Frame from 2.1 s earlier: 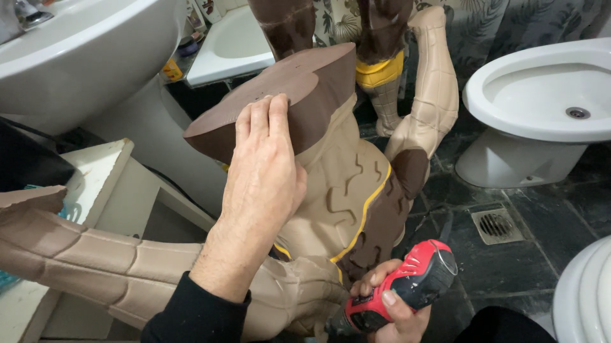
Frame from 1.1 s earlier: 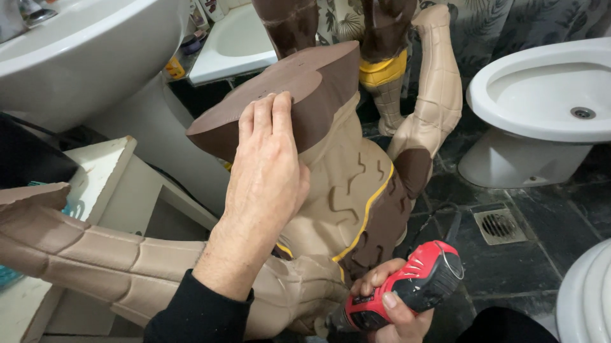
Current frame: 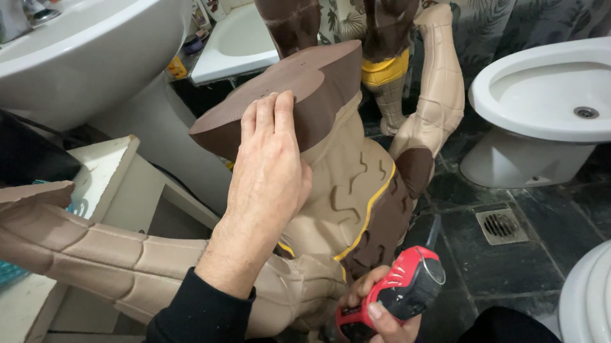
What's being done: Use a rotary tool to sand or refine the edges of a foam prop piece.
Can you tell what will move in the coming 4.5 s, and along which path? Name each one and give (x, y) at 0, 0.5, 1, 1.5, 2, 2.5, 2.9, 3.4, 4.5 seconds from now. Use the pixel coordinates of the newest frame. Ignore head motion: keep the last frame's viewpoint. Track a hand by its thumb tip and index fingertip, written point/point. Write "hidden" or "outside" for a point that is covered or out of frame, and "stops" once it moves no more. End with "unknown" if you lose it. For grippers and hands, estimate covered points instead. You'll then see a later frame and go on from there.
red and black rotary tool: (390, 296) (391, 297) (411, 285) (419, 277) (416, 270) (414, 258) (410, 263) (408, 269) (411, 263)
left hand: (292, 160)/(286, 91) (290, 157)/(286, 91) (294, 162)/(285, 91) (292, 161)/(286, 92) (296, 162)/(287, 91) (294, 158)/(282, 86) (289, 155)/(281, 80) stops
right hand: (374, 310)/(367, 288) (375, 309)/(369, 288) (408, 289)/(400, 268) (416, 278)/(409, 259) (418, 266)/(411, 251) (430, 242)/(417, 240) (425, 246)/(413, 244) (423, 252)/(411, 251) (410, 249)/(423, 243)

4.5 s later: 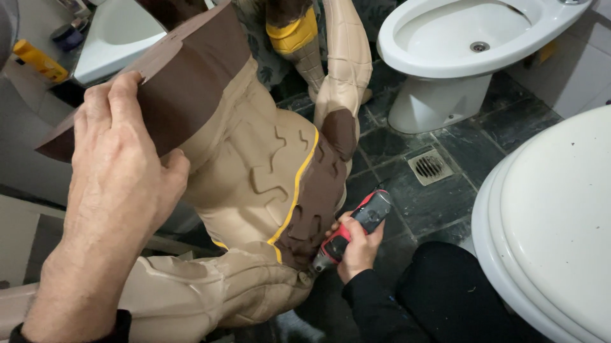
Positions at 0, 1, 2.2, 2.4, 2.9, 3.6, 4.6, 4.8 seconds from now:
red and black rotary tool: (351, 232) (354, 237) (361, 252) (360, 252) (359, 249) (357, 246) (363, 252) (362, 252)
right hand: (348, 218)/(359, 209) (356, 220)/(367, 215) (370, 232)/(370, 235) (369, 232)/(369, 235) (366, 231)/(369, 231) (364, 229)/(367, 230) (374, 233)/(373, 237) (372, 232)/(369, 236)

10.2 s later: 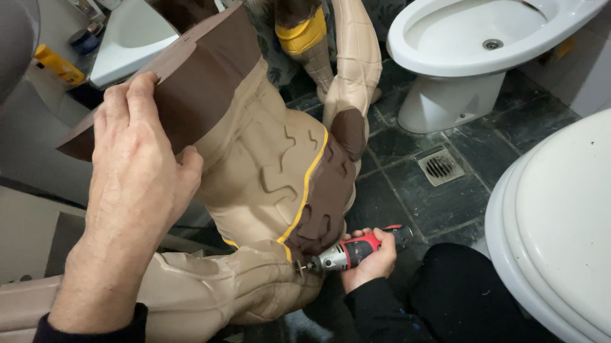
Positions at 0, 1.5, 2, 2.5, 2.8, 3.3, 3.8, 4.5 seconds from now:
red and black rotary tool: (361, 250) (356, 242) (349, 233) (351, 214) (341, 202) (345, 197) (347, 198) (370, 202)
left hand: (187, 153)/(143, 72) (188, 153)/(145, 75) (188, 155)/(144, 76) (187, 161)/(139, 79) (187, 159)/(142, 80) (187, 158)/(145, 80) (187, 159)/(146, 81) (185, 154)/(150, 82)
right hand: (380, 230)/(372, 234) (375, 221)/(367, 224) (367, 210)/(358, 213) (362, 189)/(355, 192) (347, 179)/(344, 181) (351, 175)/(349, 177) (352, 176)/(350, 178) (380, 176)/(375, 181)

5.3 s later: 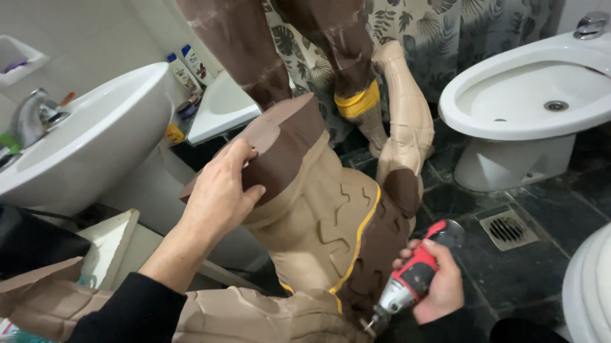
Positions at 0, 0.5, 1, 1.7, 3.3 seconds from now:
red and black rotary tool: (417, 272) (371, 265) (364, 277) (366, 282) hidden
left hand: (263, 189)/(250, 156) (274, 182)/(252, 156) (272, 183)/(250, 157) (270, 182)/(249, 156) (271, 161)/(249, 141)
right hand: (428, 242)/(414, 246) (379, 242)/(367, 245) (371, 253)/(360, 252) (373, 262)/(363, 260) unknown

